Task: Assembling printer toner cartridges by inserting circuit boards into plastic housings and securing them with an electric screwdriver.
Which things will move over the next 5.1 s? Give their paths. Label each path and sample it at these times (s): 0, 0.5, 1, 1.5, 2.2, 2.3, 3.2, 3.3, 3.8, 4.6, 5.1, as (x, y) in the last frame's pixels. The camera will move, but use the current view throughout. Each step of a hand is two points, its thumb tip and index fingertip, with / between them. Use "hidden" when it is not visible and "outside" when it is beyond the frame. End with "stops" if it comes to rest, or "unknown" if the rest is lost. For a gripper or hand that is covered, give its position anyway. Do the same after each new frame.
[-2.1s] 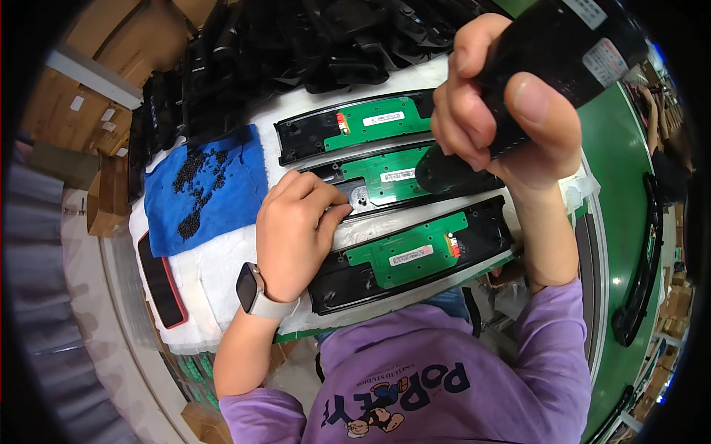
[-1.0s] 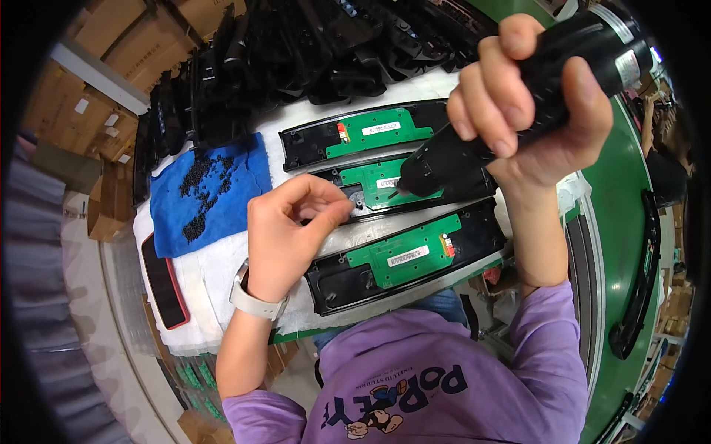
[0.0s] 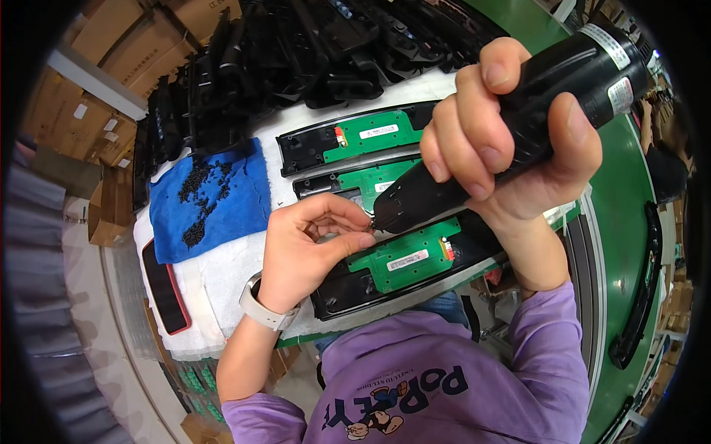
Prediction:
black electric screwdriver: (513, 131) (522, 111) (525, 98) (512, 81) (534, 127) (530, 126) (550, 131) (549, 136) (543, 149) (539, 138) (537, 97)
left hand: (369, 239)/(365, 220) (383, 250)/(369, 196) (355, 231)/(354, 198) (349, 222)/(357, 194) (229, 189)/(222, 180) (228, 187)/(223, 179) (320, 189)/(331, 199) (338, 205)/(345, 204) (355, 217)/(362, 212) (365, 230)/(366, 220) (315, 192)/(322, 190)
right hand: (590, 109)/(476, 66) (568, 52)/(502, 41) (513, 89)/(468, 73) (462, 112)/(454, 102) (599, 125)/(533, 79) (593, 126)/(527, 81) (634, 118)/(565, 64) (646, 132)/(575, 65) (642, 163)/(566, 74) (584, 86)/(502, 56) (562, 50)/(510, 39)

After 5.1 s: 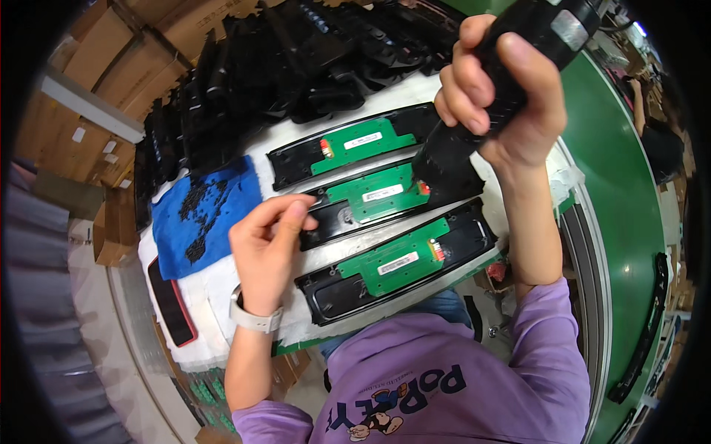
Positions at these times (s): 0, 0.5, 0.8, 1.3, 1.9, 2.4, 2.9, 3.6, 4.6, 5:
black electric screwdriver: (500, 91) (483, 64) (475, 61) (511, 125) (480, 138) (487, 131) (469, 140) (498, 162) (411, 171) (424, 173)
left hand: (302, 205)/(310, 202) (300, 205)/(302, 202) (299, 199)/(309, 205) (347, 228)/(358, 224) (351, 239)/(353, 226) (295, 200)/(314, 191) (326, 206)/(334, 206) (360, 241)/(356, 239) (294, 205)/(305, 199) (283, 198)/(303, 196)
right hand: (521, 38)/(466, 37) (457, 45)/(443, 50) (441, 55)/(434, 60) (596, 86)/(511, 43) (553, 70)/(472, 41) (483, 163)/(422, 130) (409, 215)/(406, 176) (605, 121)/(521, 67) (342, 246)/(347, 193) (338, 256)/(345, 209)

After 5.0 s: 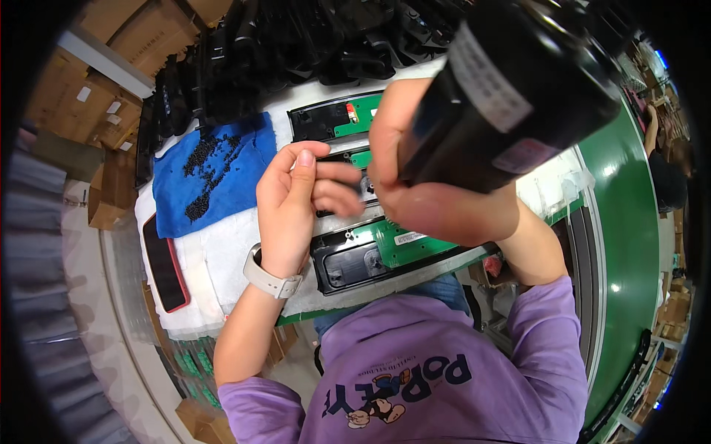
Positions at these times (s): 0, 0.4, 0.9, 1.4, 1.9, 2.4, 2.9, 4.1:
black electric screwdriver: (489, 128) (539, 128) (529, 132) (521, 142) (495, 172) (557, 145) (547, 145) (539, 148)
left hand: (307, 153)/(327, 154) (364, 188)/(358, 173) (375, 206)/(379, 200) (248, 145)/(229, 134) (210, 175)/(204, 174) (307, 163)/(320, 167) (360, 201)/(371, 197) (371, 212)/(376, 196)
right hand: (391, 201)/(400, 154) (642, 129)/(585, 63) (632, 125)/(544, 52) (512, 197)/(442, 129) (401, 271)/(408, 198) (647, 173)/(583, 90) (640, 157)/(582, 83) (623, 142)/(574, 80)

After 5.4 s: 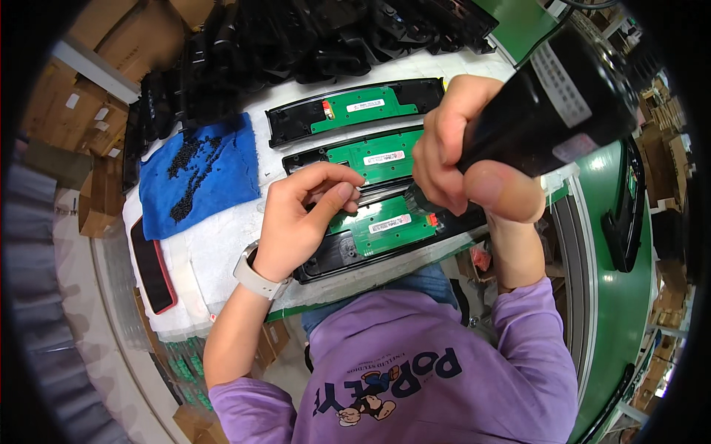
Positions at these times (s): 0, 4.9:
black electric screwdriver: (517, 124) (485, 137)
left hand: (349, 189)/(359, 182) (344, 185)/(348, 169)

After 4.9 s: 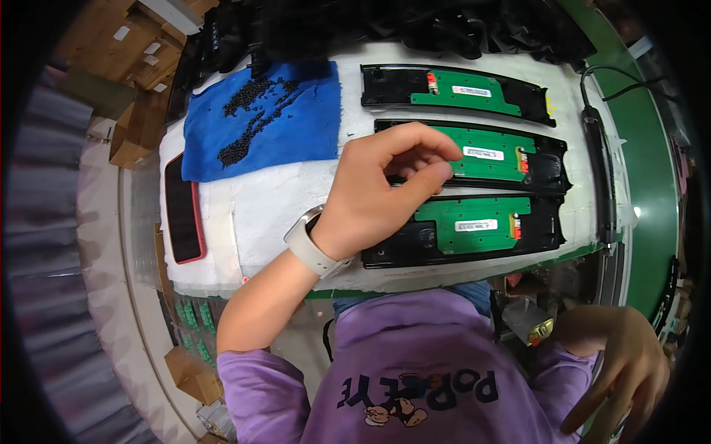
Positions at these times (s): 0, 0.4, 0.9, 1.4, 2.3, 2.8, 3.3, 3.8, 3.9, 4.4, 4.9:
black electric screwdriver: (601, 172) (600, 172) (606, 183) hidden (651, 261) (631, 268) (629, 345) (654, 322) (654, 315) hidden hidden
left hand: (449, 170)/(454, 154) (445, 171)/(451, 153) (447, 165)/(453, 150) (463, 191)/(471, 175) (461, 239)/(482, 203) (458, 230)/(463, 212) (461, 231)/(457, 210) (260, 118)/(256, 113) (255, 113)/(252, 111) (395, 139)/(395, 135) (437, 191)/(440, 190)

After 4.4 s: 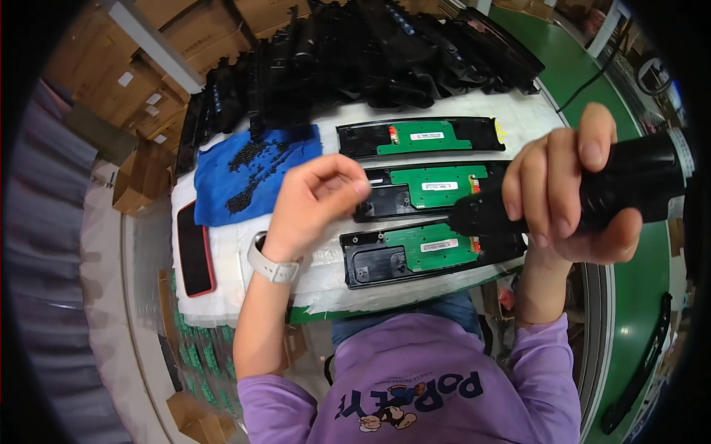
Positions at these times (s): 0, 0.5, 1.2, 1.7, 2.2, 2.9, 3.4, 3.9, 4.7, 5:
black electric screwdriver: (572, 191) (526, 169) (503, 146) (516, 156) (533, 190) (446, 164) (428, 151) (535, 154) (513, 169) (474, 216)
left hand: (360, 184)/(361, 182) (397, 221)/(400, 220) (393, 211)/(395, 208) (392, 208)/(399, 205) (382, 203)/(388, 198) (384, 189)/(383, 192) (387, 194)/(389, 194) (391, 202)/(396, 202) (403, 215)/(399, 189) (258, 176)/(240, 171)
right hand: (636, 239)/(588, 141) (634, 204)/(562, 105) (565, 98)/(497, 77) (594, 122)/(520, 76) (621, 208)/(572, 130) (407, 193)/(390, 145) (358, 213)/(369, 177) (620, 146)/(573, 96) (579, 145)/(514, 112) (495, 265)/(455, 181)

